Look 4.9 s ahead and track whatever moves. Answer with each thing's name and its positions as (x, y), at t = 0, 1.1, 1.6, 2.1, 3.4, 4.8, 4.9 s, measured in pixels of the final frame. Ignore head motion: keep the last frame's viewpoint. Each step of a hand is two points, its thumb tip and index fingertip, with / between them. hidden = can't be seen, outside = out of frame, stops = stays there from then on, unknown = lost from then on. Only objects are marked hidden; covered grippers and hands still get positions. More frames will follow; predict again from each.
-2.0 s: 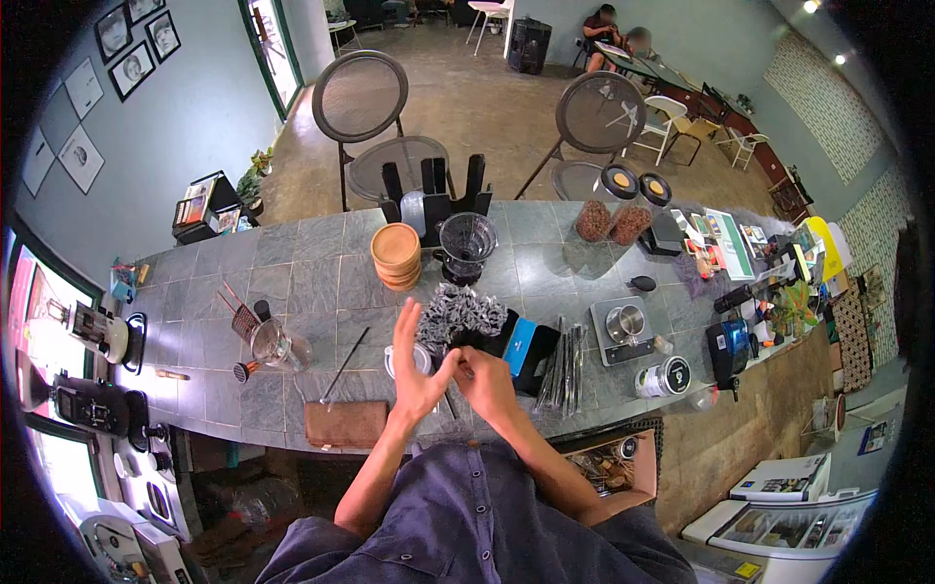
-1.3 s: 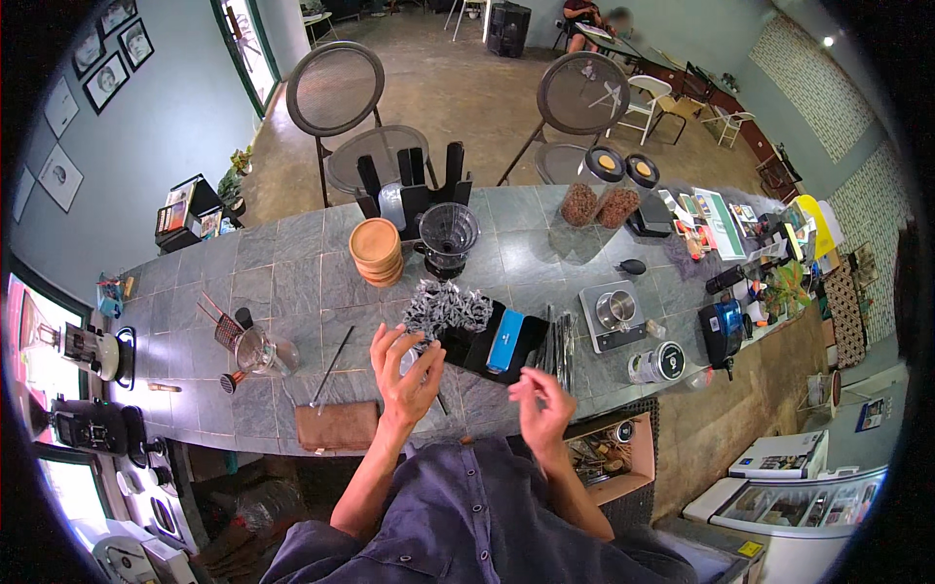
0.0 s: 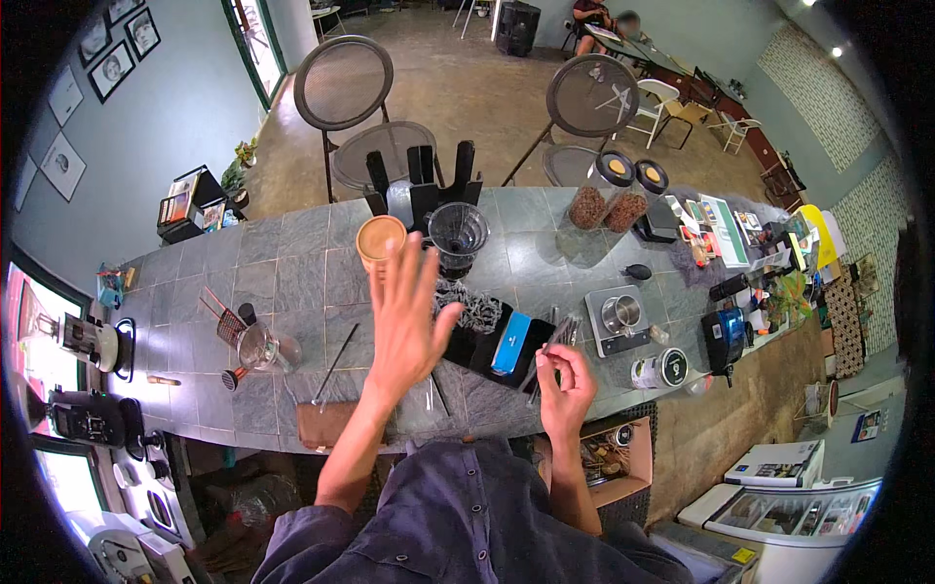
bundle of plastic-wrapped black straws: (470, 310) (470, 310) (470, 310) (470, 310) (437, 313) (441, 321) (441, 322)
wrapped black straw: (546, 352) (533, 356) (548, 354) (537, 356) (481, 344) hidden hidden
left hand: (449, 296)/(422, 247) (489, 292)/(471, 244) (536, 326)/(523, 264) (449, 348)/(379, 295) (436, 325)/(426, 320) (447, 340)/(432, 329) (448, 340)/(434, 328)
right hand: (540, 358)/(547, 350) (532, 359)/(541, 343) (548, 357)/(556, 343) (532, 362)/(542, 353) (474, 350)/(479, 338) (459, 345)/(459, 322) (461, 345)/(461, 317)

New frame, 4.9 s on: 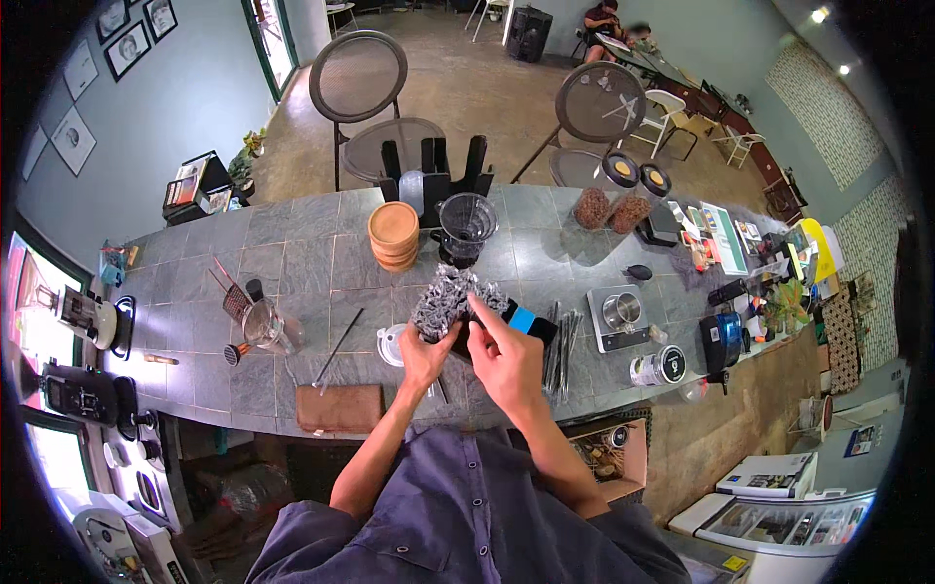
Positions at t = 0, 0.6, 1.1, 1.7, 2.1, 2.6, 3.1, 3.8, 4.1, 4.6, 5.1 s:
wrapped black straw: hidden hidden hidden hidden (566, 337) (583, 344) (472, 338) hidden hidden hidden hidden
small bunch of wrapped black straws: hidden hidden hidden hidden hidden hidden hidden hidden (567, 347) (581, 352) (524, 331)
left hand: (455, 326)/(442, 314) (457, 325)/(442, 311) (458, 326)/(442, 314) (459, 321)/(435, 298) (461, 327)/(422, 292) (457, 345)/(437, 329) (464, 358)/(422, 316) (466, 340)/(439, 320) (465, 339)/(444, 322) (464, 339)/(450, 328) (462, 340)/(449, 330)
right hand: (471, 326)/(473, 298) (469, 333)/(460, 298) (467, 333)/(456, 305) (563, 328)/(570, 320) (564, 344)/(573, 340) (585, 332)/(591, 330) (468, 341)/(474, 332) (561, 338)/(569, 337) (569, 349)/(579, 350) (583, 345)/(588, 343) (522, 339)/(533, 335)

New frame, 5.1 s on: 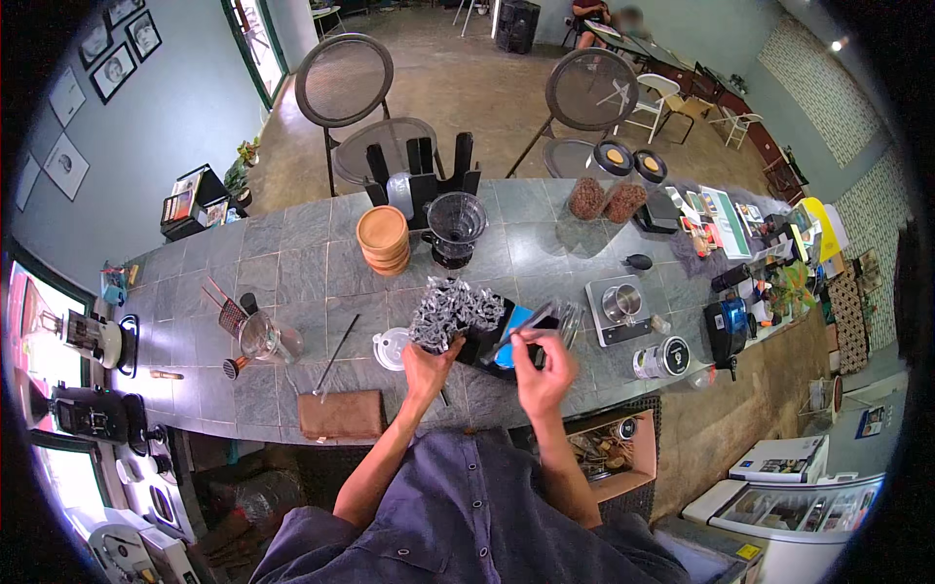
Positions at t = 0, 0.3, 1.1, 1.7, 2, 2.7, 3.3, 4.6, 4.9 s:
small bunch of wrapped black straws: (519, 331) (484, 336) (487, 331) (469, 339) (465, 339) (527, 336) (477, 336) stops
left hand: (459, 341)/(446, 331) (460, 341)/(443, 329) (461, 343)/(427, 317) (459, 344)/(423, 310) (457, 343)/(429, 314) (465, 365)/(449, 332) (464, 353)/(401, 303) (466, 346)/(412, 306) (465, 350)/(434, 315)
right hand: (517, 340)/(527, 335) (481, 346)/(490, 343) (479, 343)/(488, 338) (456, 346)/(464, 333) (457, 341)/(464, 336) (524, 341)/(526, 330) (467, 342)/(471, 336) (465, 347)/(469, 341) (475, 343)/(483, 340)

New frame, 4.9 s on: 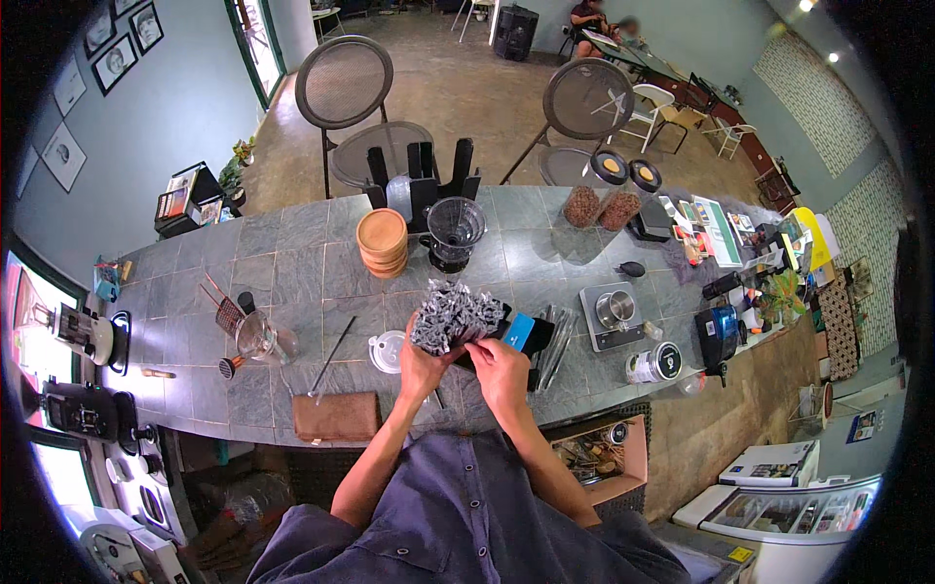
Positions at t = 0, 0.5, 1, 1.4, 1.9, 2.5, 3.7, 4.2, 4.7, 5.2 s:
wrapped black straw: hidden hidden (567, 340) (578, 345) (485, 341) hidden hidden hidden hidden hidden
wrapped black straw: hidden hidden hidden hidden hidden hidden (516, 345) (468, 344) (463, 344) hidden
left hand: (461, 353)/(430, 318) (460, 355)/(438, 324) (460, 353)/(433, 323) (460, 353)/(434, 323) (458, 353)/(446, 332) (459, 352)/(435, 326) stops
right hand: (472, 347)/(480, 344) (466, 350)/(470, 344) (571, 342)/(579, 338) (576, 350)/(583, 342) (482, 347)/(487, 340) (512, 345)/(517, 345) (508, 354)/(505, 345) (466, 349)/(470, 352) (460, 351)/(468, 354) (551, 351)/(558, 354)

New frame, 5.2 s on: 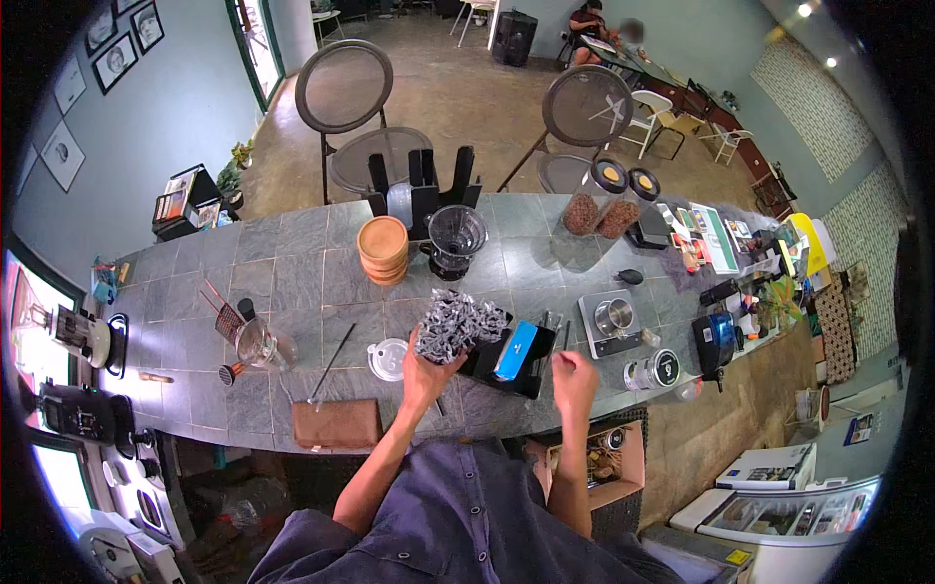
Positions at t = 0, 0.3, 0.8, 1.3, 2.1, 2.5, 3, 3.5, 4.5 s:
wrapped black straw: (567, 342) (562, 359) (555, 391) (564, 380) (554, 355) (486, 358) hidden hidden hidden
wrapped black straw: hidden hidden hidden hidden hidden hidden hidden (566, 375) (531, 373)
left hand: (462, 361)/(434, 330) (461, 363)/(434, 331) (462, 363)/(415, 321) (463, 376)/(413, 326) (416, 383)/(384, 331) (416, 378)/(385, 334) (419, 377)/(385, 334) (429, 380)/(401, 338) (458, 390)/(460, 374)
right hand: (551, 359)/(557, 362) (560, 387)/(568, 389) (583, 374)/(583, 376) (565, 374)/(574, 381) (548, 358)/(557, 348) (488, 364)/(492, 353) (566, 341)/(567, 339) (574, 351)/(577, 351) (599, 374)/(614, 354)

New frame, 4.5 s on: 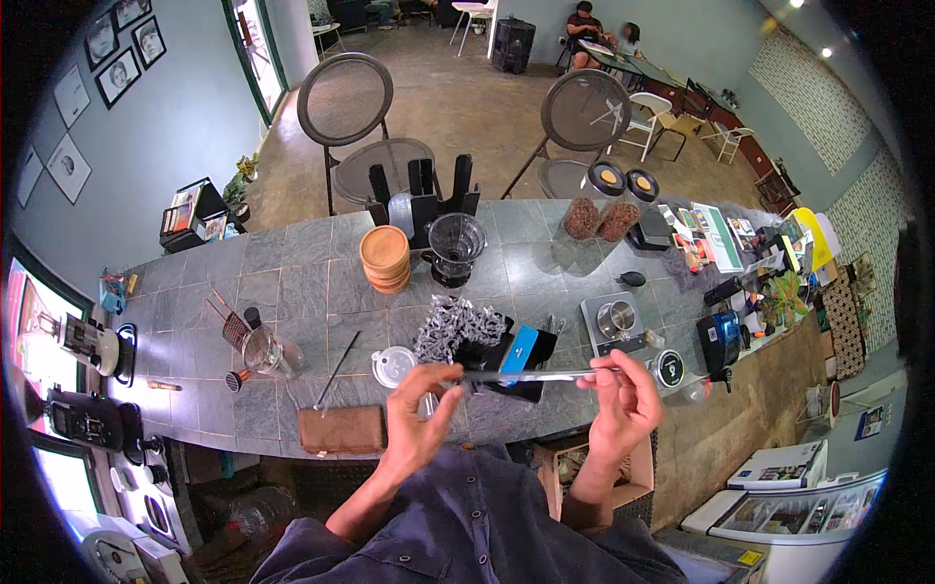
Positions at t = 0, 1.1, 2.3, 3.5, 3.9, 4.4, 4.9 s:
wrapped black straw: hidden (561, 336) (486, 353) hidden hidden hidden hidden
wrapped black straw: hidden hidden hidden (590, 336) (550, 341) (533, 338) (512, 336)
left hand: (458, 393)/(460, 377) (453, 384)/(449, 359) (434, 375)/(431, 354) (448, 383)/(445, 361) (467, 385)/(464, 359) (470, 398)/(469, 392) (451, 395)/(448, 395)
right hand: (596, 374)/(611, 354) (564, 336)/(569, 339) (497, 353)/(514, 328) (576, 358)/(580, 355) (538, 358)/(615, 306) (516, 359)/(597, 298) (489, 383)/(492, 348)

